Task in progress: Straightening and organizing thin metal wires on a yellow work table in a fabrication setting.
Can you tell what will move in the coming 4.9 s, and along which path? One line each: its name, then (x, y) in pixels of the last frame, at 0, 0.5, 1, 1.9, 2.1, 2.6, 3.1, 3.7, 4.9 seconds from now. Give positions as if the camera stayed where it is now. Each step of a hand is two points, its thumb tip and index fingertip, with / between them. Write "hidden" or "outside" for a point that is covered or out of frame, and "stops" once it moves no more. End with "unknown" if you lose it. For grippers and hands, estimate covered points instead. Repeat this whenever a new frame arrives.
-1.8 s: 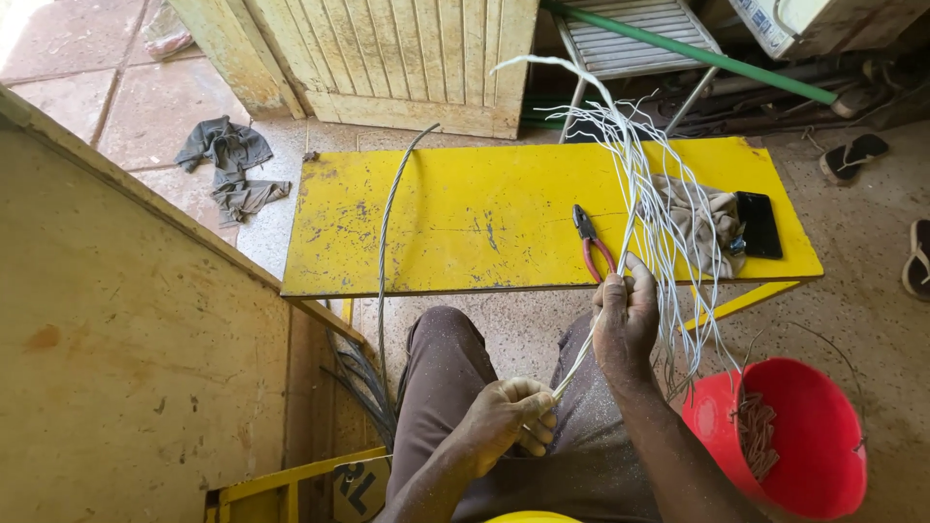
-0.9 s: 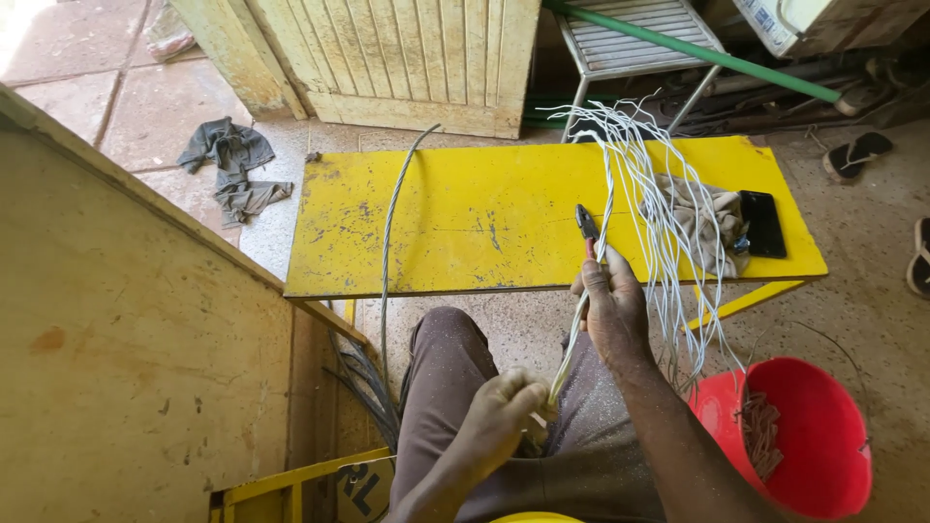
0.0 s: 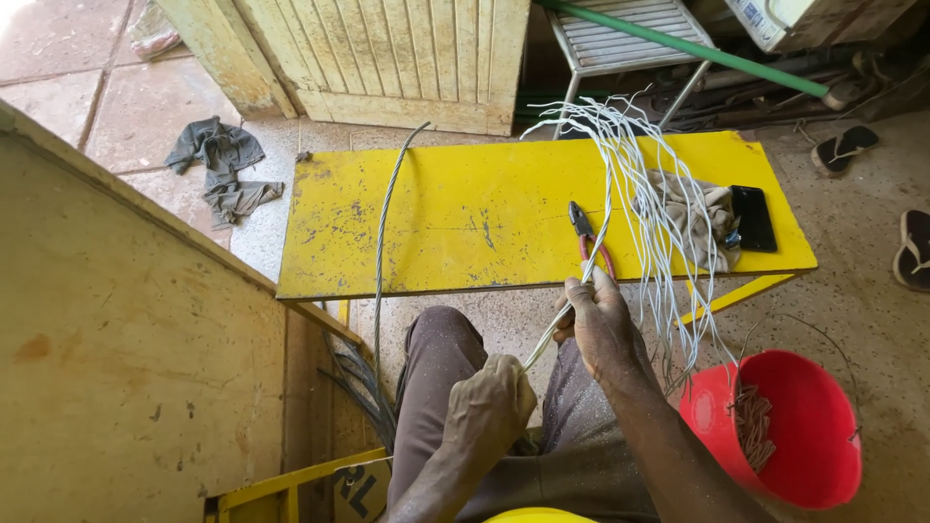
twisted silver wire bundle: (599, 240) (591, 232) (578, 232) (583, 229) (579, 233) (581, 231) (578, 233) (572, 223) (564, 229)
left hand: (520, 376)/(519, 388) (546, 389)/(542, 403) (517, 376)/(519, 391) (535, 374)/(517, 402) (532, 377)/(518, 401) (526, 372)/(514, 405) (538, 377)/(517, 402) (522, 370)/(538, 373) (522, 392)/(517, 385)
right hand: (573, 280)/(576, 264) (587, 298)/(578, 286) (545, 336)/(537, 326) (543, 341)/(537, 343) (558, 321)/(549, 336) (549, 337)/(549, 347) (560, 333)/(540, 331) (565, 336)/(553, 341) (554, 341)/(550, 348)

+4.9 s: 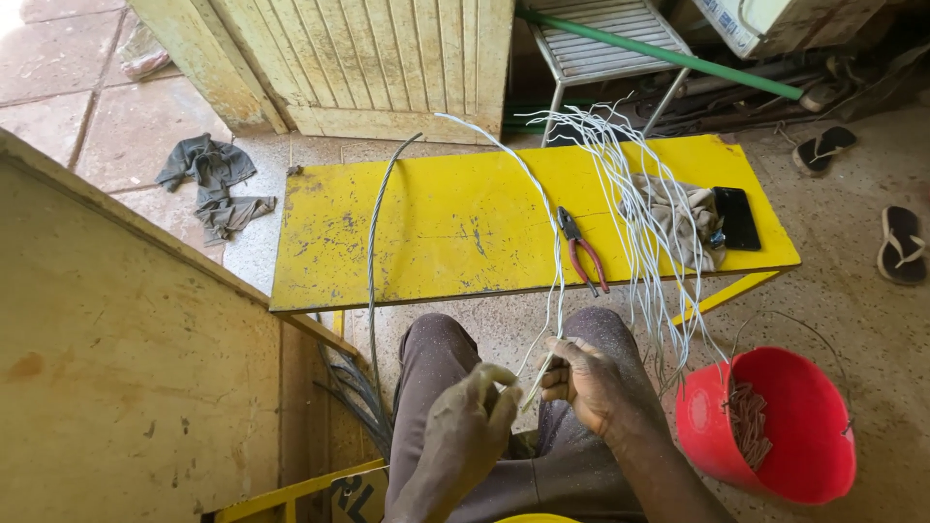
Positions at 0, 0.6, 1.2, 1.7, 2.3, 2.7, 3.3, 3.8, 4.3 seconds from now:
twisted silver wire bundle: (555, 232) (550, 225) (552, 229) (544, 225) (558, 234) (560, 235) (553, 220) (499, 206) (556, 224)
thin wavy silver wire strand: hidden hidden hidden hidden hidden hidden (508, 224) (459, 206) (514, 250)
left hand: (518, 393)/(514, 387) (542, 375)/(519, 410) (515, 394)/(522, 387) (502, 382)/(505, 368) (520, 380)/(524, 371) (512, 379)/(520, 364) (474, 331)/(490, 335) (451, 351)/(474, 360) (497, 379)/(505, 410)
right hand: (549, 344)/(546, 350) (525, 380)/(537, 356) (557, 344)/(531, 368) (542, 344)/(545, 330) (547, 328)/(534, 336) (555, 333)/(547, 330) (567, 325)/(544, 329) (542, 315)/(537, 309) (590, 294)/(588, 294)

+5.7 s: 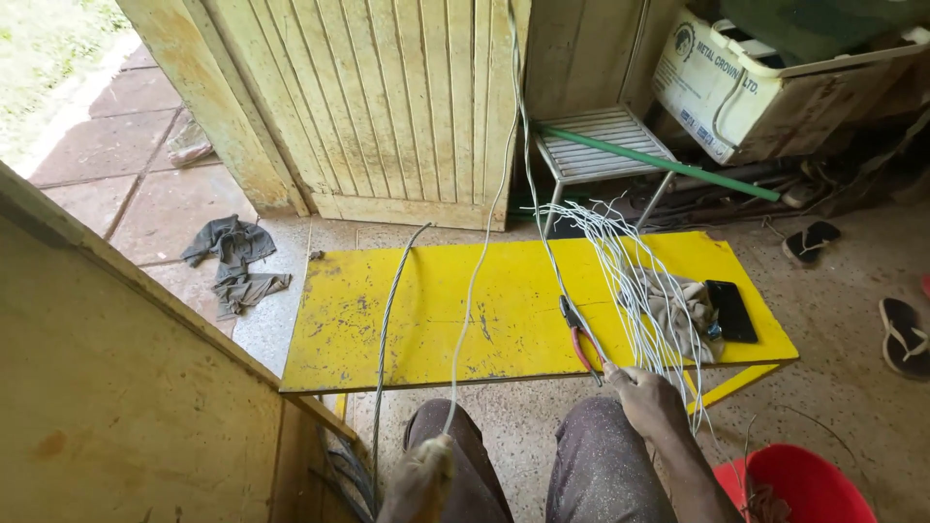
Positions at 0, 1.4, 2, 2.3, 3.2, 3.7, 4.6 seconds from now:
twisted silver wire bundle: (541, 225) (402, 336) (392, 302) (440, 324) (420, 319) (452, 318) (564, 310)
thin wavy silver wire strand: (485, 244) (503, 234) (664, 238) (599, 308) (671, 273) hidden hidden
left hand: (446, 439)/(448, 471) (487, 424)/(492, 462) (556, 458)/(523, 488) (501, 378)/(495, 349) (492, 369)/(517, 372) (493, 333)/(511, 342) (532, 478)/(540, 498)
right hand: (608, 366)/(612, 376) (541, 403)/(550, 415) (574, 420)/(549, 441) (571, 430)/(555, 466) (681, 351)/(678, 358) (596, 405)/(572, 411) (567, 357)/(547, 358)

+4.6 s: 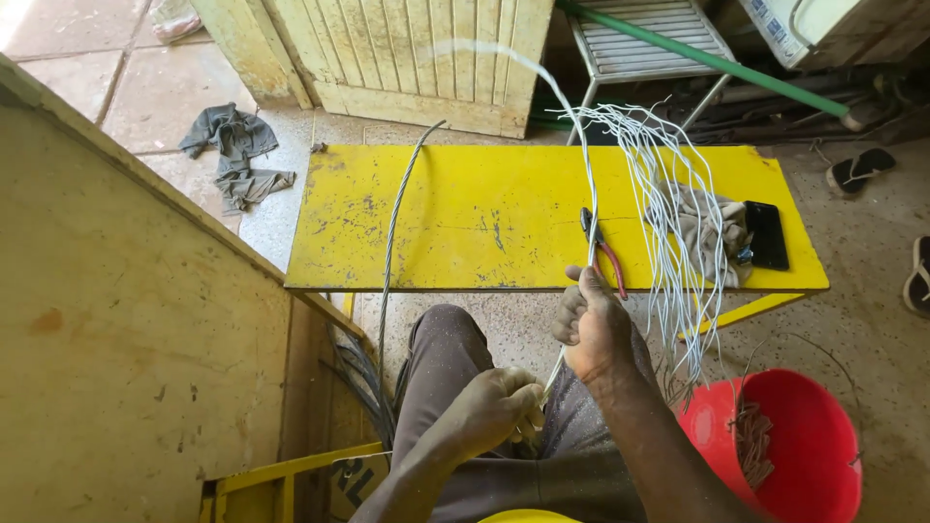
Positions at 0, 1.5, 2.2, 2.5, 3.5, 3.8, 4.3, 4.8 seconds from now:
twisted silver wire bundle: (594, 218) (575, 250) (602, 247) (606, 250) (560, 252) (540, 247) (525, 241) (506, 238)
left hand: (541, 388)/(546, 407) (528, 376)/(536, 395) (534, 377)/(526, 384) (542, 382)/(540, 379) (529, 369)/(535, 384) (535, 371)/(530, 361) (537, 351)/(534, 353) (538, 355)/(535, 353)
right hand: (590, 271)/(567, 270) (561, 264)/(549, 260) (580, 279)/(564, 271) (575, 282)/(562, 295) (538, 341)/(533, 328) (552, 341)/(542, 338) (535, 361)/(534, 350) (564, 366)/(560, 362)

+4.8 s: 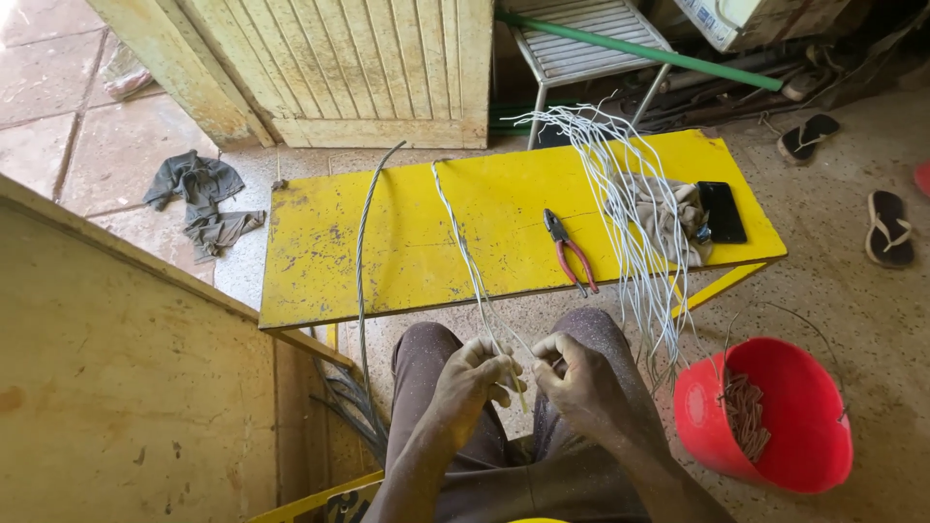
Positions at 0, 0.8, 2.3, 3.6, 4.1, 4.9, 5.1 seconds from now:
twisted silver wire bundle: (464, 247) (436, 241) (470, 243) (555, 231) (487, 228) (424, 241) (431, 238)
thin wavy silver wire strand: hidden hidden (487, 251) (536, 238) (473, 238) (416, 255) (423, 249)
left hand: (509, 356)/(506, 354) (505, 350)/(498, 349) (467, 335)/(476, 326) (512, 343)/(529, 343) (475, 354)/(490, 362) (454, 363)/(478, 358) (438, 371)/(466, 364)
right hand: (536, 363)/(533, 359) (521, 354)/(514, 362) (533, 356)/(530, 347) (559, 334)/(539, 317) (515, 361)/(496, 352) (501, 365)/(492, 359) (518, 364)/(516, 371)

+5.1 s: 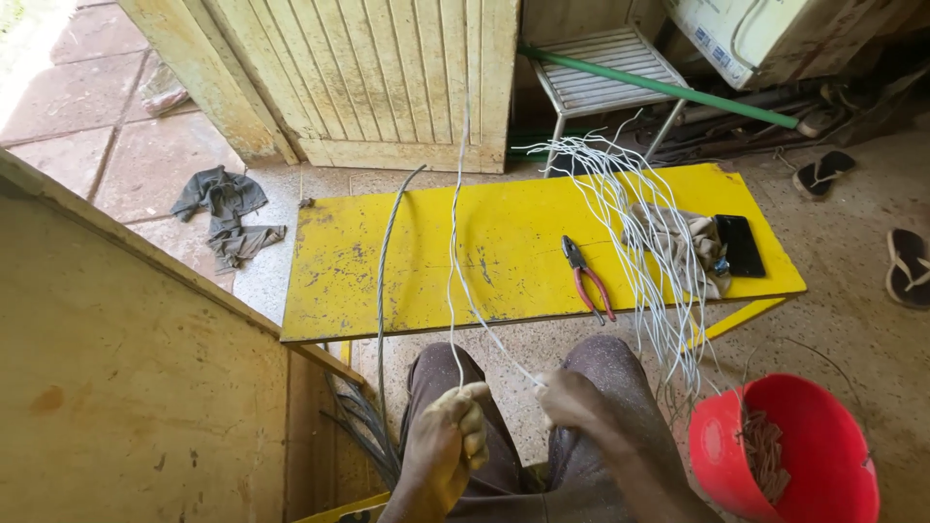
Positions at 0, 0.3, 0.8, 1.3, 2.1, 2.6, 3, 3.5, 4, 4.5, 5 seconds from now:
twisted silver wire bundle: (455, 261) (502, 229) (562, 230) (476, 242) (496, 228) (562, 192) (530, 181) (563, 183) (564, 212) (524, 239) (512, 260)
thin wavy silver wire strand: (450, 273) (485, 243) (531, 240) (449, 251) (478, 238) (529, 207) (438, 165) (524, 208) (493, 223) (485, 217) (623, 268)
left hand: (461, 394)/(489, 388) (480, 390)/(502, 388) (503, 370)/(528, 369) (453, 370)/(472, 376) (465, 383)/(480, 371) (506, 403)/(532, 376) (405, 347)/(434, 338) (491, 406)/(512, 412) (462, 373)/(492, 373) (450, 363)/(478, 365) (560, 382)/(562, 392)
right hand: (537, 390)/(534, 397) (563, 359)/(547, 361) (582, 347)/(554, 371) (564, 354)/(565, 351) (565, 368)/(553, 378) (613, 337)/(581, 370) (575, 349)/(572, 374) (615, 327)/(606, 329) (612, 330)/(586, 354) (587, 352)/(597, 364) (572, 359)/(556, 341)

